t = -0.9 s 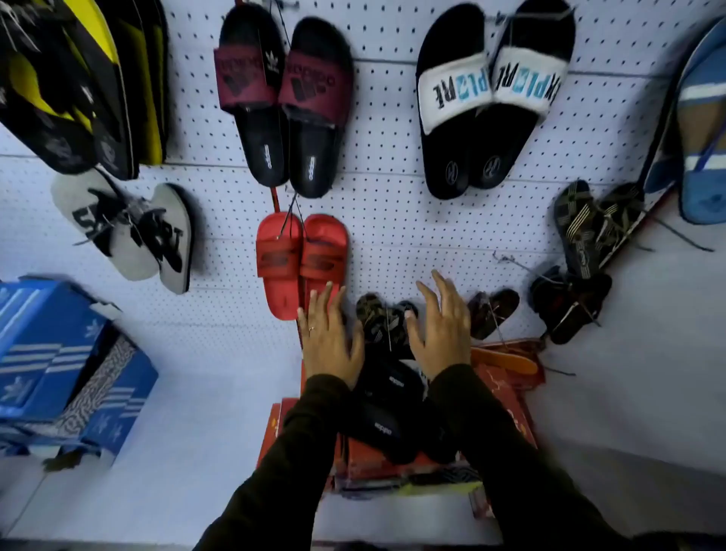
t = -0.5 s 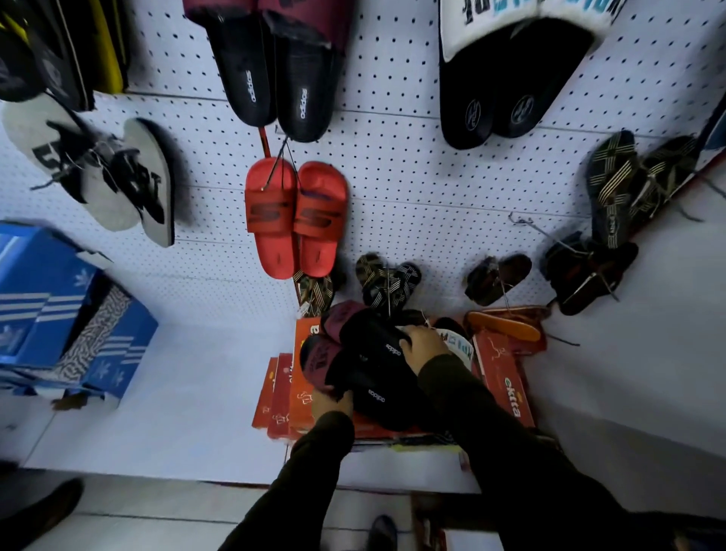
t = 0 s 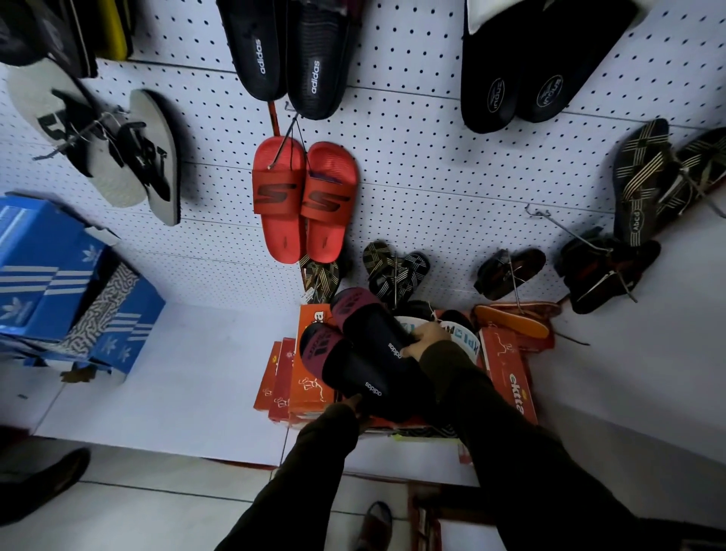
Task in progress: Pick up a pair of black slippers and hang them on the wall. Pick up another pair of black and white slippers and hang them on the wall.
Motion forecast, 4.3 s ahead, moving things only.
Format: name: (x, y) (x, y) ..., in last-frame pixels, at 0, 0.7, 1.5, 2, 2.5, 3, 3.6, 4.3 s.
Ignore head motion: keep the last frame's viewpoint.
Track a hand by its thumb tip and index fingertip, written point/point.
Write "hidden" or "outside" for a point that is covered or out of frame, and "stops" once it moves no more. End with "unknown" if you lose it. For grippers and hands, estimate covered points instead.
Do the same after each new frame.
pair of black Adidas slides with maroon straps: (363, 354) (317, 304) outside outside outside stops
pair of black slides with white Xplore straps: (454, 344) (454, 344) (454, 344) (454, 344) (454, 344) (454, 344) (437, 363) (472, 319)
left hand: (367, 398)/(367, 402) (288, 351)/(282, 340) (143, 82)/(130, 57) (186, 92)/(186, 85) (261, 199)/(253, 186) (354, 344)/(352, 337) (397, 379)/(383, 373) (409, 347)/(393, 330)
right hand: (400, 357)/(407, 345) (375, 359)/(386, 332) (323, 135)/(351, 96) (307, 125)/(332, 96) (332, 210)/(350, 190) (433, 361)/(442, 350) (449, 396)/(455, 394) (481, 366)/(492, 343)

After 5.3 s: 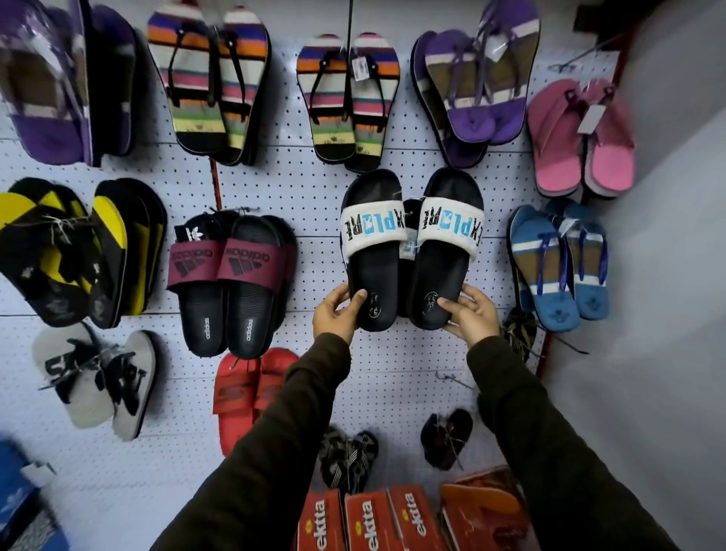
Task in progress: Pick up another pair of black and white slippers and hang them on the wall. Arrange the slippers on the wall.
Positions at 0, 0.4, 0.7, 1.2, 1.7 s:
pair of black slides with white Xplore straps: (410, 250) (403, 275) (402, 268) (393, 261) (390, 262)
left hand: (365, 293)/(353, 285) (369, 313)/(359, 307) (364, 290)/(349, 269) (395, 280)/(386, 249) (318, 279)/(313, 248)
right hand: (439, 303)/(450, 287) (430, 320)/(438, 307) (439, 282)/(464, 257) (412, 275)/(421, 247) (366, 278)/(378, 250)

